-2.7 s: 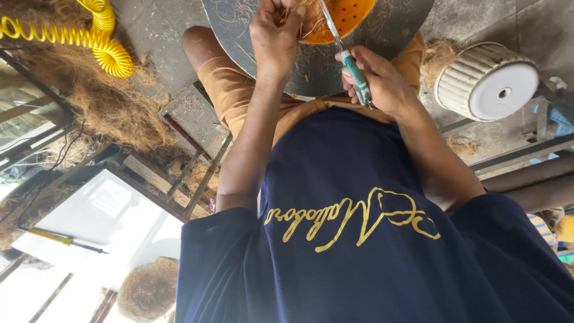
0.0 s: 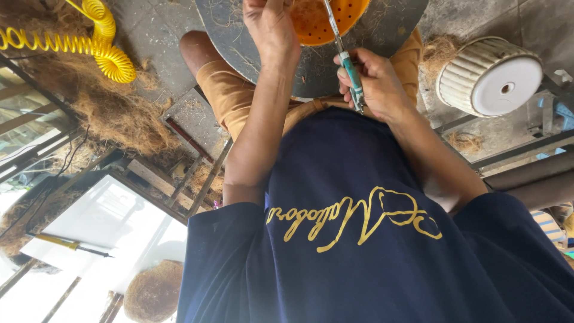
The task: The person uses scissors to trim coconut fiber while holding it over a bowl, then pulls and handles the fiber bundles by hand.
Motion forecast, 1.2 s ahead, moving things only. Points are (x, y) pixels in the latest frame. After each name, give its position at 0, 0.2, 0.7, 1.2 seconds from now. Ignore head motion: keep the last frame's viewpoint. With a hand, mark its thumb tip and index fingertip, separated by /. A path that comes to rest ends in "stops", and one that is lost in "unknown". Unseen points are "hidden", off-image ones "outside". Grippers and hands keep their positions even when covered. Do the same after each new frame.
small tuft of coconut fiber: (296, 5) (294, 5) (292, 6) outside
left hand: outside/(276, 4) outside outside/(271, 2) (300, 3)/outside
right hand: (338, 73)/(336, 65) (343, 78)/(338, 59) (347, 73)/(345, 53) (341, 76)/(334, 66)

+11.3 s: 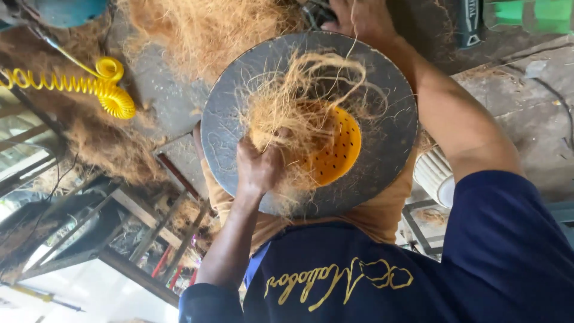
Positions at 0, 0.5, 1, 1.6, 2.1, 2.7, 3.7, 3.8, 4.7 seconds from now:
teal-handled scissors: hidden (399, 40) (342, 197) (330, 188) (323, 190) (340, 201) (385, 213) (403, 223) (395, 233)
large bundle of coconut fiber: (285, 121) (250, 157) (269, 190) (273, 197) (271, 178) (261, 178) (351, 200) (368, 204) (334, 203)
left hand: (270, 150)/(278, 163) (236, 180)/(245, 182) (240, 203)/(231, 219) (245, 205)/(241, 222) (252, 188)/(242, 195) (235, 191)/(235, 201) (335, 209)/(313, 217) (335, 213)/(322, 219) (294, 210)/(294, 218)

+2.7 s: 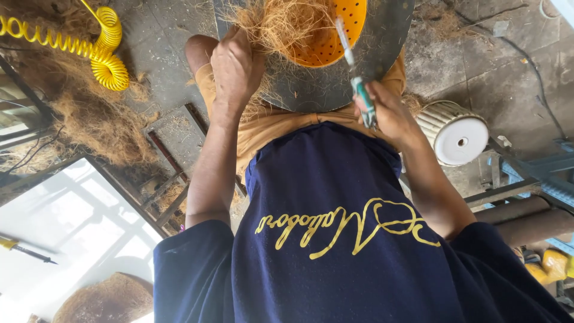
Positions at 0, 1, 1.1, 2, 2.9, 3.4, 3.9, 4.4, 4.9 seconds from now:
teal-handled scissors: (353, 72) (400, 69) (418, 79) (412, 87) (339, 72) (347, 69) (352, 65) (347, 28) (335, 34)
large bundle of coconut fiber: (276, 25) (371, 21) (387, 21) (355, 18) (276, 51) (275, 52) (290, 57) (295, 49) (271, 27)
left hand: (249, 51)/(249, 55) (353, 48)/(333, 46) (354, 49)/(343, 46) (314, 39)/(315, 42) (246, 65)/(258, 49) (244, 71)/(248, 41) (259, 86)/(255, 50) (271, 71)/(270, 43) (244, 38)/(250, 42)
right hand: (359, 98)/(356, 103) (392, 86)/(397, 89) (409, 95)/(412, 93) (416, 111)/(417, 114) (342, 94)/(346, 98) (352, 92)/(359, 88) (351, 61)/(357, 60) (341, 25)/(344, 21) (524, 13)/(514, 12)

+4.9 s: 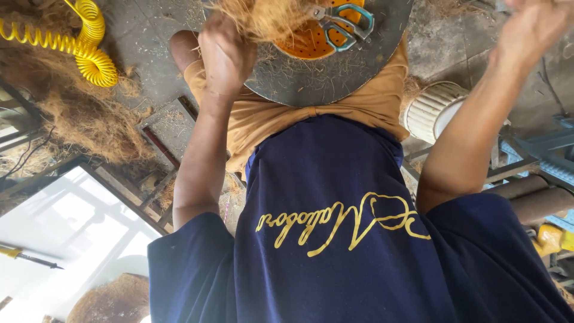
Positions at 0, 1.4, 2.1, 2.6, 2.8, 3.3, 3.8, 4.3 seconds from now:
teal-handled scissors: (334, 20) outside (355, 52) (340, 51) (345, 58) (338, 53) (340, 58) (344, 65)
large bundle of coconut fiber: (265, 15) outside (306, 4) (303, 17) (302, 19) (297, 32) (301, 40) (302, 39)
left hand: (236, 28)/(243, 32) (281, 7)/outside (263, 15)/outside (259, 18)/outside (290, 1)/outside (297, 15)/(296, 12) (302, 29)/(308, 25) (309, 28)/(306, 24)
right hand: outside (345, 2)/outside (362, 69)/(359, 73) (340, 74)/(346, 71) (347, 75)/(352, 77) (340, 74)/(344, 71) (343, 76)/(351, 75) (344, 89)/(352, 85)

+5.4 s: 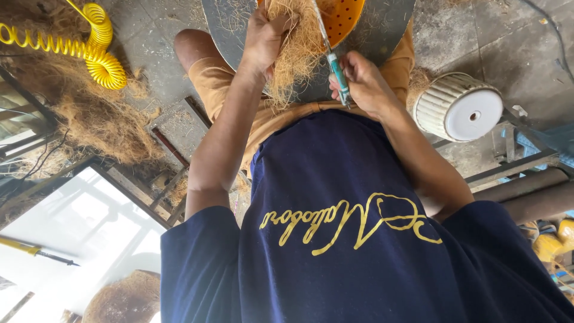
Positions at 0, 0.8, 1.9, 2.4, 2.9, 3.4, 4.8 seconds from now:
teal-handled scissors: (330, 54) (335, 65) (335, 57) (337, 58) (337, 62) (337, 64) (340, 66)
large bundle of coconut fiber: (294, 49) (294, 56) (294, 60) (293, 59) (293, 59) (291, 58) (299, 37)
left hand: (289, 26)/outside (305, 23)/outside (301, 23)/(306, 17) (299, 19)/(301, 24) (291, 23)/(294, 31) (289, 8)/(297, 20) (287, 24)/(277, 38)
right hand: (332, 79)/(337, 75) (346, 80)/(344, 83) (345, 78)/(346, 76) (344, 80)/(344, 77) (344, 81)/(350, 81) (344, 85)/(350, 85) (343, 91)/(353, 85)

